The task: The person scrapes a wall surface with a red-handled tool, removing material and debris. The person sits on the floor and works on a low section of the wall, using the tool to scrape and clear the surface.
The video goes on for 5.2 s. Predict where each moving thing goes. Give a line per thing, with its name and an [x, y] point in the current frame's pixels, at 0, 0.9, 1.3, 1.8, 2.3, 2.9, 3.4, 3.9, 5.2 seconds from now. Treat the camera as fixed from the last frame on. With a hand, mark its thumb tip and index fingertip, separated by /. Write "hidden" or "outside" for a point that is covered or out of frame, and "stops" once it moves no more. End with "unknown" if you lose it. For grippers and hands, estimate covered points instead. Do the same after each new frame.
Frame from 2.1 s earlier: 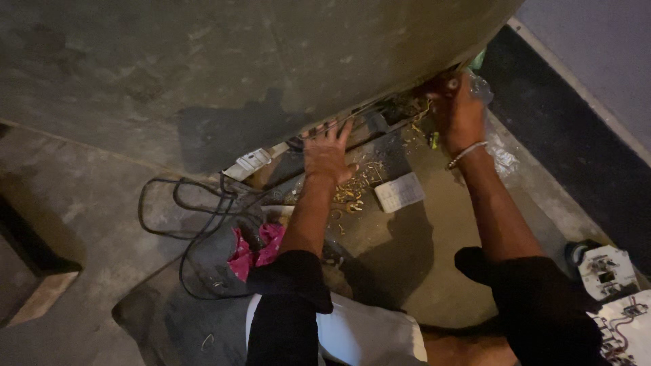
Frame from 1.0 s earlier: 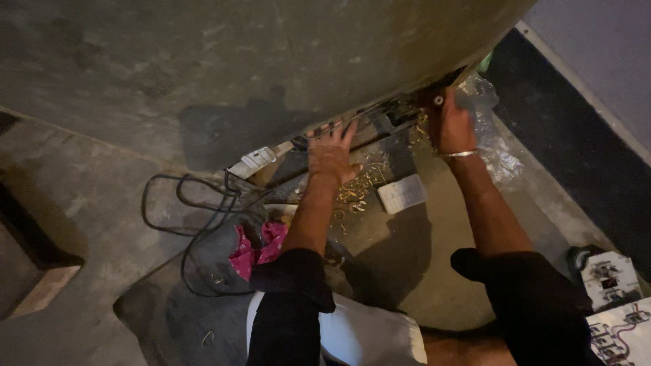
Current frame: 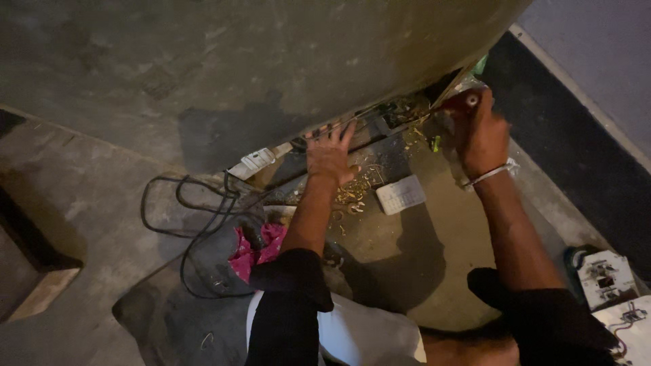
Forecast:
red-handled scraping tool: [461, 103] [466, 126] [394, 173] [416, 174] [404, 182] [422, 174] [430, 142] [418, 148] [405, 139]
right hand: [454, 112]/[469, 94] [458, 125]/[476, 118] [400, 186]/[407, 173] [410, 188]/[413, 167] [400, 194]/[417, 177] [418, 185]/[421, 171] [426, 154]/[440, 148] [424, 155]/[418, 151] [401, 141]/[412, 141]

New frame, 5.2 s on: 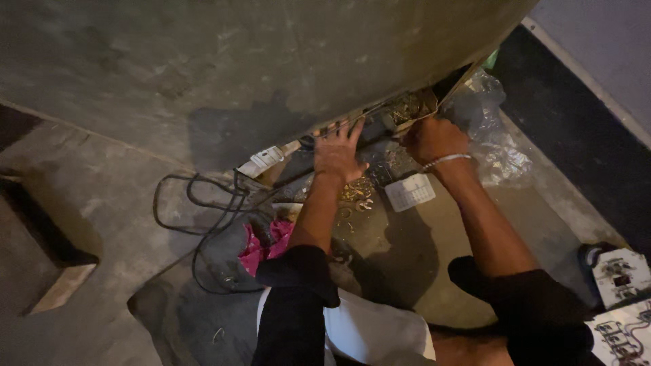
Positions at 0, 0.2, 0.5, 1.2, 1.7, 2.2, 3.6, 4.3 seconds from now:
red-handled scraping tool: [412, 135] [411, 147] [404, 151] [401, 152] [398, 146] [406, 148] [408, 139] [404, 150]
right hand: [408, 138]/[419, 138] [410, 150]/[420, 153] [408, 162]/[412, 162] [400, 156]/[411, 162] [406, 154]/[411, 157] [406, 152]/[421, 157] [404, 140]/[413, 130] [397, 148]/[405, 139]

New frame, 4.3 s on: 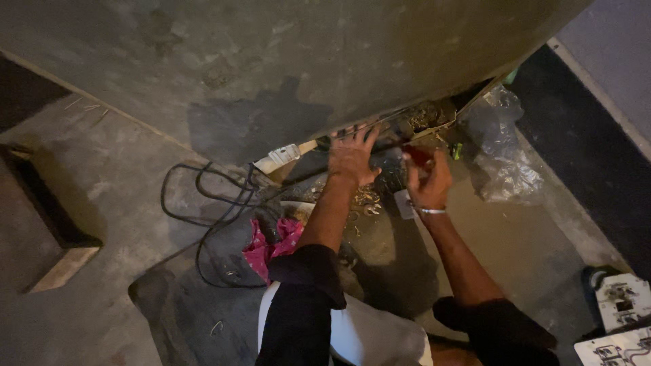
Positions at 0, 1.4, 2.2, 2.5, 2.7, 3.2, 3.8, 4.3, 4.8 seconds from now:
red-handled scraping tool: [418, 157] [429, 150] [417, 148] [396, 153] [414, 136] [421, 135] [422, 138] [419, 137] [405, 158]
right hand: [412, 154]/[420, 146] [418, 143]/[430, 136] [400, 145]/[411, 138] [384, 156]/[397, 141] [395, 140]/[408, 132] [403, 133]/[416, 132] [407, 134]/[414, 131] [403, 136]/[414, 132] [394, 150]/[401, 146]

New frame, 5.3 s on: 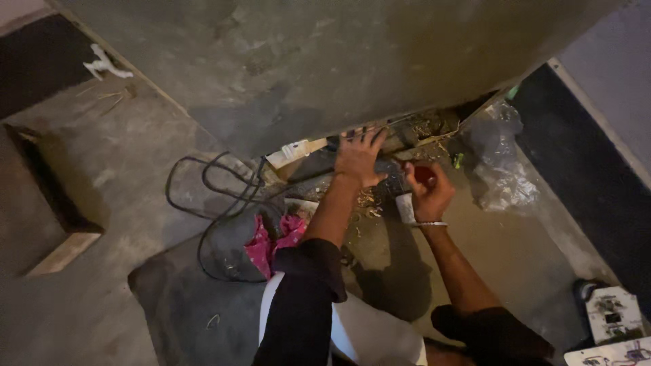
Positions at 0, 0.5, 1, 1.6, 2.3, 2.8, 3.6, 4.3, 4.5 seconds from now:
red-handled scraping tool: [423, 175] [404, 165] [380, 166] [390, 172] [404, 161] [391, 180] [377, 186] [379, 181] [373, 187]
left hand: [385, 180]/[384, 129] [373, 189]/[367, 165] [361, 213]/[354, 197] [321, 199]/[298, 180] [314, 192]/[284, 169] stops
right hand: [407, 167]/[413, 165] [401, 166]/[394, 154] [397, 176]/[391, 170] [403, 187]/[389, 174] [398, 172]/[400, 162] [392, 178]/[389, 177] [380, 194]/[383, 179] [379, 197]/[383, 178] [380, 200]/[381, 181]

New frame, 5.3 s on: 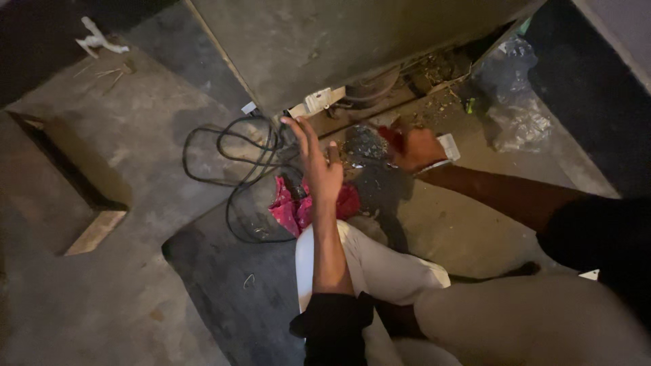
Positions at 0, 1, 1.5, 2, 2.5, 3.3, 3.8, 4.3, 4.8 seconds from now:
red-handled scraping tool: [392, 137] [416, 92] [420, 92] [424, 85] [431, 76] [405, 100] [413, 90] [388, 106] [408, 97]
left hand: [333, 143]/[298, 114] [320, 140]/[297, 118] [323, 138]/[289, 120] [326, 142]/[294, 119] [329, 144]/[295, 118] stops
right hand: [394, 149]/[392, 129] [404, 101]/[410, 84] [408, 100]/[412, 86] [402, 94]/[418, 81] [411, 85]/[430, 71] [395, 107]/[401, 92] [402, 100]/[408, 80] [374, 114]/[385, 99] [396, 105]/[404, 94]

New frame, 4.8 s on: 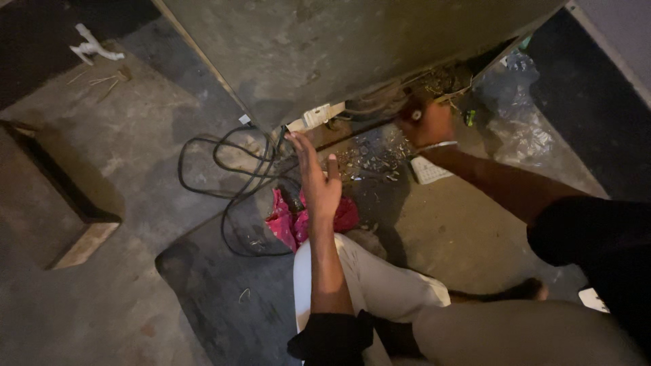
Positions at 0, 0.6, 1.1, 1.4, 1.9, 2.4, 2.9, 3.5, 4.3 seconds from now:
red-handled scraping tool: [410, 111] [420, 94] [412, 98] [400, 121] [407, 106] [406, 104] [382, 121] [377, 123] [396, 130]
right hand: [397, 119]/[405, 108] [404, 103]/[412, 89] [396, 107]/[403, 95] [389, 123]/[392, 112] [393, 115]/[397, 108] [397, 110]/[400, 101] [368, 128]/[371, 118] [366, 133]/[366, 120] [384, 134]/[383, 121]

